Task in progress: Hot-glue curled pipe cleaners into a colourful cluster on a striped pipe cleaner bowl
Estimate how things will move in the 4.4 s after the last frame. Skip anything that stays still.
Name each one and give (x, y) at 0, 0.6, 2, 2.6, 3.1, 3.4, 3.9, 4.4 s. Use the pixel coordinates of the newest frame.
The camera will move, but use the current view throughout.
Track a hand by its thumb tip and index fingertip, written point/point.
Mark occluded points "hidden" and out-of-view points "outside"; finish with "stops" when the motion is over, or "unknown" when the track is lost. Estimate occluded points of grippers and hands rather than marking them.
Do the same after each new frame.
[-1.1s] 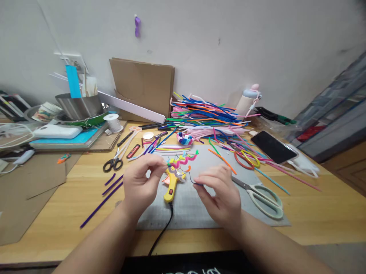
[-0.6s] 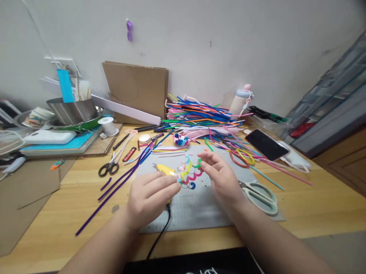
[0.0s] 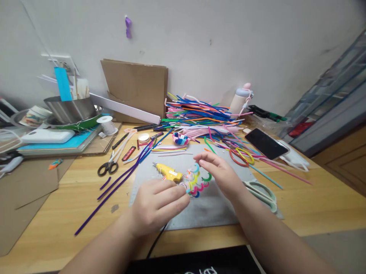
colourful cluster of curled pipe cleaners: (197, 181) (198, 186) (187, 177) (205, 179) (212, 186) (229, 214) (230, 211) (221, 202)
left hand: (182, 200)/(189, 199) (177, 189)/(186, 194) (175, 175)/(174, 176) (201, 169)/(208, 167) (207, 172)/(209, 170) (200, 172)/(206, 169) (217, 216)/(220, 206) (213, 201)/(212, 205)
right hand: (199, 161)/(195, 159) (214, 150)/(198, 157) (208, 156)/(206, 154) (233, 143)/(233, 143) (229, 144)/(228, 143) stops

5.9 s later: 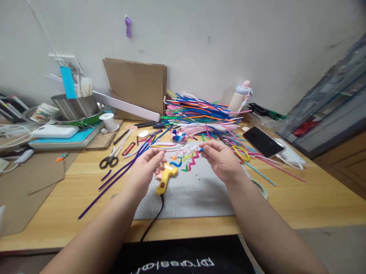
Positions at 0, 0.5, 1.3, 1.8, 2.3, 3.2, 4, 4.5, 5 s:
colourful cluster of curled pipe cleaners: (186, 158) (187, 145) (175, 156) (168, 157) (168, 153) (167, 127) (162, 126) (159, 125) (157, 130)
yellow hot glue gun: (166, 174) (164, 171) (44, 167) (52, 162) stops
left hand: (166, 152)/(167, 154) (168, 201)/(161, 185) (47, 185)/(35, 199) (101, 162)/(97, 157) (166, 155)/(167, 148) (157, 133)/(158, 135) (154, 132)/(154, 132) (155, 135)/(155, 140) (150, 134)/(150, 139)
right hand: (203, 146)/(199, 146) (202, 142)/(203, 142) (191, 153)/(191, 153) (189, 158)/(183, 154) (178, 139)/(176, 139) (171, 114)/(172, 118) (172, 114)/(172, 117) (170, 114)/(168, 115) (173, 120)/(168, 120)

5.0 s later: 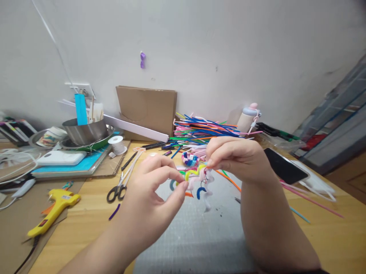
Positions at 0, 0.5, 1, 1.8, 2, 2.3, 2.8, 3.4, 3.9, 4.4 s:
colourful cluster of curled pipe cleaners: (194, 180) (201, 186) (203, 190) (202, 190) (203, 192) (204, 192) (199, 187) (197, 185) (201, 192) (205, 198)
left hand: (183, 181)/(184, 187) (183, 183)/(183, 184) (186, 186)/(185, 192) (181, 184)/(177, 195) (190, 195)/(189, 207) (191, 193)/(185, 197) (188, 185)/(186, 187) (180, 175)/(176, 180) (183, 181)/(181, 183) (178, 173)/(175, 174)
right hand: (212, 167)/(208, 168) (220, 173)/(216, 173) (221, 177)/(219, 177) (222, 175)/(223, 174) (224, 174)/(223, 176) (226, 177)/(226, 178) (218, 171)/(216, 173) (218, 175)/(216, 177) (228, 175)/(225, 174) (221, 178)/(220, 177)

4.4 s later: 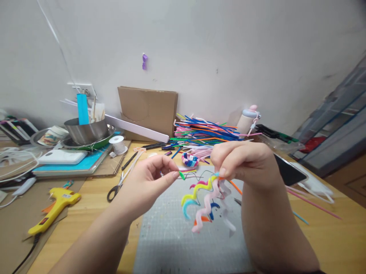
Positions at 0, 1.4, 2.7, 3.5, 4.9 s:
colourful cluster of curled pipe cleaners: (206, 196) (183, 167) (186, 161) (186, 164) (187, 152)
left hand: (180, 172)/(176, 174) (178, 167)/(174, 172) (183, 173)/(180, 173) (173, 165)/(171, 171) (174, 179)/(171, 166)
right hand: (222, 176)/(220, 176) (184, 157)/(189, 160) (192, 144)/(199, 151) (194, 147)/(203, 153) (206, 134)/(200, 138)

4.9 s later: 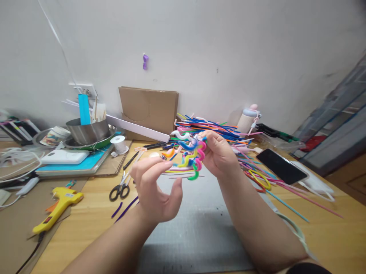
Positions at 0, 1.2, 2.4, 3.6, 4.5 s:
colourful cluster of curled pipe cleaners: (189, 151) (184, 146) (165, 140) (171, 145) (179, 177)
left hand: (176, 177)/(173, 164) (177, 166)/(158, 163) (176, 156)/(171, 157) (171, 155)/(167, 150) (173, 173)/(177, 171)
right hand: (207, 133)/(202, 137) (186, 140)/(190, 147) (176, 154)/(174, 156) (176, 158)/(175, 158) (180, 166)/(178, 167)

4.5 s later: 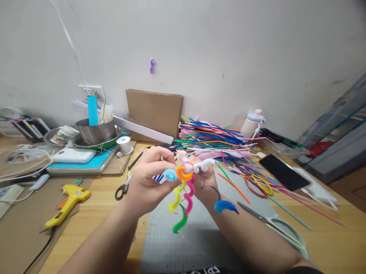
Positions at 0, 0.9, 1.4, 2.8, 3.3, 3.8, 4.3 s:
colourful cluster of curled pipe cleaners: (186, 181) (170, 148) (170, 150) (193, 175) (194, 176) (184, 189) (181, 198)
left hand: (180, 177)/(185, 176) (176, 170)/(179, 159) (174, 171)/(177, 164) (186, 179)/(183, 173) (182, 179)/(183, 177) (180, 179)/(177, 175) (176, 190)/(175, 182)

